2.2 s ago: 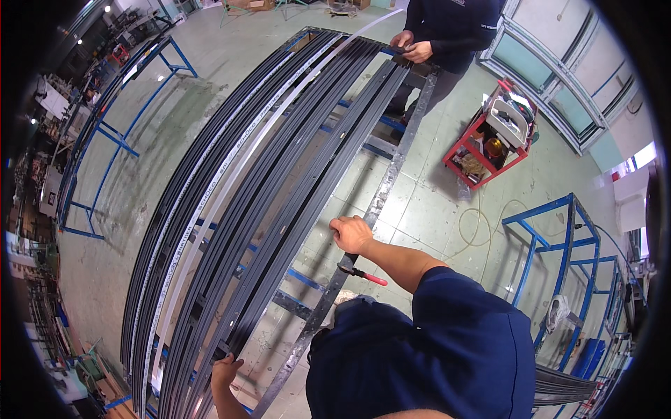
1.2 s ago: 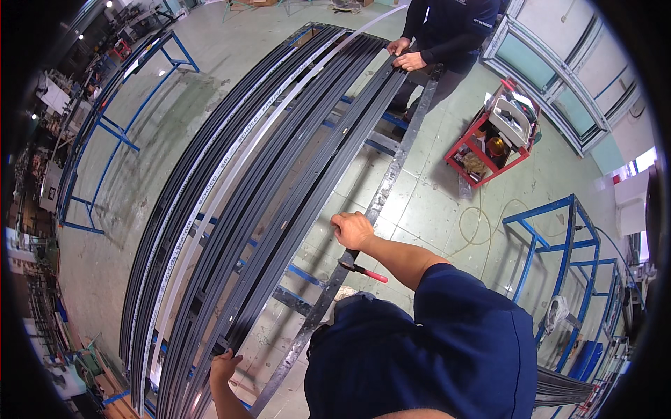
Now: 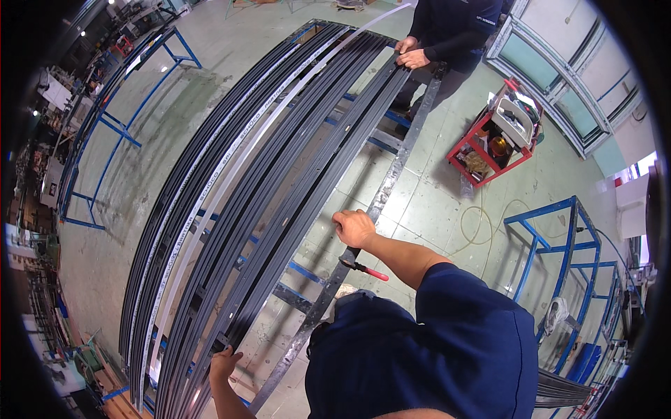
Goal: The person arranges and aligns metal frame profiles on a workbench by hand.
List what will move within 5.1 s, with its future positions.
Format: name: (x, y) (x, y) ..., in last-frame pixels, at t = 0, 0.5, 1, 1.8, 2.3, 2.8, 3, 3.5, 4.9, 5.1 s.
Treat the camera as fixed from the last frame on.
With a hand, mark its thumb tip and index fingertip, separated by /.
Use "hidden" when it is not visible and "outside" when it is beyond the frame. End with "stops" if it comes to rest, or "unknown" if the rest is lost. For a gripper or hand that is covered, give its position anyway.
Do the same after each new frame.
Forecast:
long dark grey aluminium frame profile: (300, 206) (300, 207) (301, 207) (299, 208) (301, 208) (298, 209) (299, 210) (300, 206) (248, 296) (247, 296)
left hand: (242, 355)/(229, 345) (240, 356)/(229, 346) (242, 354)/(231, 348) (244, 355)/(231, 348) (243, 355)/(231, 347) (242, 357)/(229, 346) (245, 356)/(231, 347) (241, 353)/(231, 344) (257, 349)/(238, 335) (256, 348)/(237, 336)
right hand: (342, 227)/(339, 222) (340, 227)/(337, 222) (343, 226)/(339, 222) (341, 227)/(339, 223) (342, 227)/(340, 223) (340, 227)/(338, 223) (342, 227)/(340, 223) (343, 224)/(341, 220) (350, 211)/(346, 206) (350, 211)/(346, 207)

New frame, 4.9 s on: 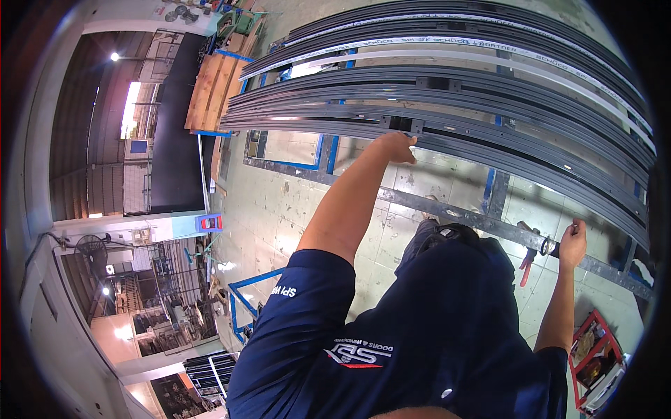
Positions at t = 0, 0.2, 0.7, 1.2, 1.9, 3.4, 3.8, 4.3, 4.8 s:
long dark grey aluminium frame profile: (467, 136) (466, 136) (468, 137) (467, 137) (474, 141) (507, 148) (486, 144) (475, 145) (476, 145)
left hand: (414, 165)/(415, 137) (414, 163)/(414, 137) (415, 163)/(415, 139) (414, 161)/(414, 138) (409, 160)/(411, 137) (397, 158)/(403, 134) (417, 160)/(414, 140) (464, 152)/(458, 123) (464, 153)/(459, 125)

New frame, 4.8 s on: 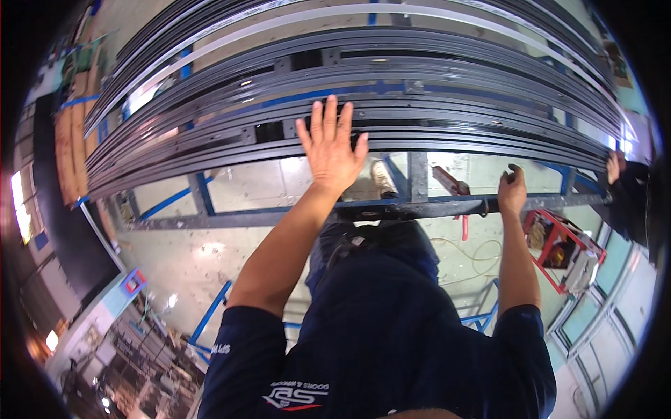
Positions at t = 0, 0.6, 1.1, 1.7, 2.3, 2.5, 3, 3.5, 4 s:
long dark grey aluminium frame profile: (377, 124) (350, 125) (335, 131) (335, 130) (392, 114) (411, 120) (407, 119) (419, 118) (422, 118)
left hand: (364, 137)/(349, 104) (262, 129)/(255, 110) (266, 137)/(269, 125) (263, 139)/(265, 125) (249, 129)/(251, 117) (250, 127)/(250, 110) stops
right hand: (506, 172)/(512, 166) (503, 141)/(500, 157) (505, 145)/(502, 165) (501, 144)/(499, 165) (489, 132)/(488, 151) (490, 135)/(489, 154) stops

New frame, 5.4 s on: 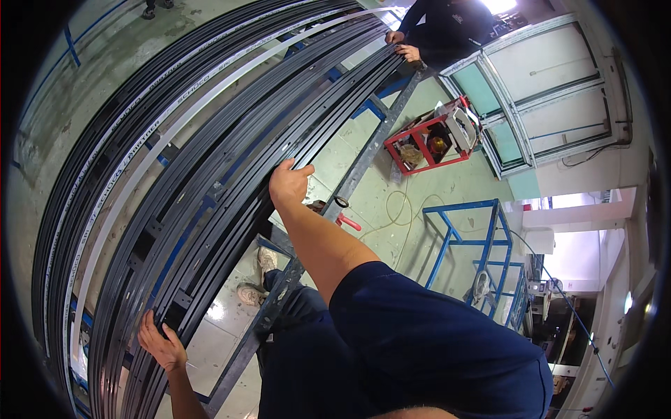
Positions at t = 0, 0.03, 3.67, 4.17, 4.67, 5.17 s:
long dark grey aluminium frame profile: (241, 201) (241, 201) (184, 266) (235, 261) stops
left hand: (161, 325)/(149, 312) (161, 325)/(149, 312) (272, 380)/(256, 370) (296, 346)/(286, 342) (300, 346)/(289, 348) (308, 388)/(307, 392)

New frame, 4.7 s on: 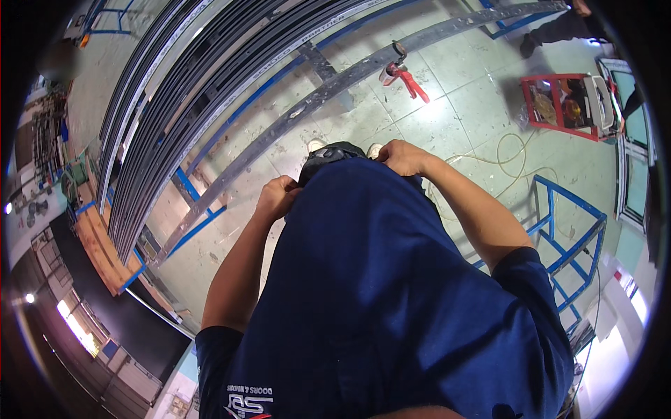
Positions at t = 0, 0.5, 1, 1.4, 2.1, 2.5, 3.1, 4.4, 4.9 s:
long dark grey aluminium frame profile: (252, 61) (252, 61) (252, 61) (252, 61) (252, 61) (252, 61) (300, 27) (341, 16) (340, 18)
left hand: (301, 190)/(293, 189) (273, 230)/(271, 234) (301, 277)/(306, 274) (300, 213)/(302, 213) (312, 268)/(314, 265) (217, 204)/(215, 200) (169, 132)/(160, 140) (183, 135)/(175, 144) (183, 135)/(177, 145)
right hand: (375, 171)/(380, 166) (330, 167)/(337, 165) (311, 219)/(310, 210) (411, 141)/(414, 138) (465, 159)/(468, 156) (426, 53)/(439, 53) (439, 29)/(459, 51) (440, 38)/(453, 53) (440, 37)/(453, 53)

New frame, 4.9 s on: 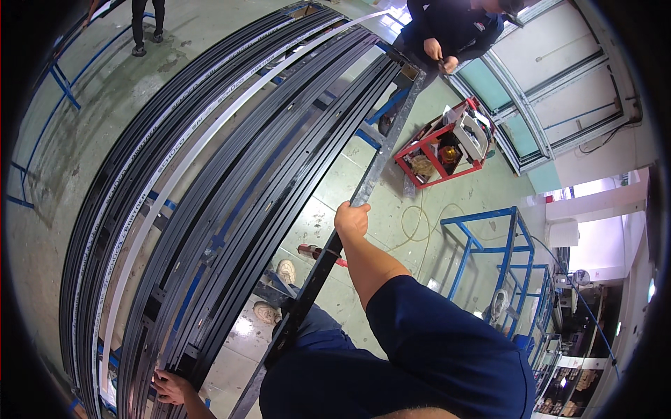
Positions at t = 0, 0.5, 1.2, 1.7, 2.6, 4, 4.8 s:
long dark grey aluminium frame profile: (260, 225) (256, 216) (263, 215) (213, 309) (206, 328) (242, 245) (215, 320)
left hand: (158, 368)/(155, 376) (150, 374)/(141, 378) (155, 363)/(151, 371) (162, 365)/(156, 370) (169, 366)/(165, 361) (175, 354)/(170, 355) (178, 349)/(169, 351)
right hand: (347, 203)/(361, 210) (341, 202)/(354, 209) (352, 202)/(366, 209) (358, 210)/(363, 193) (356, 193)/(370, 197) (350, 202)/(363, 208) (348, 190)/(364, 195)

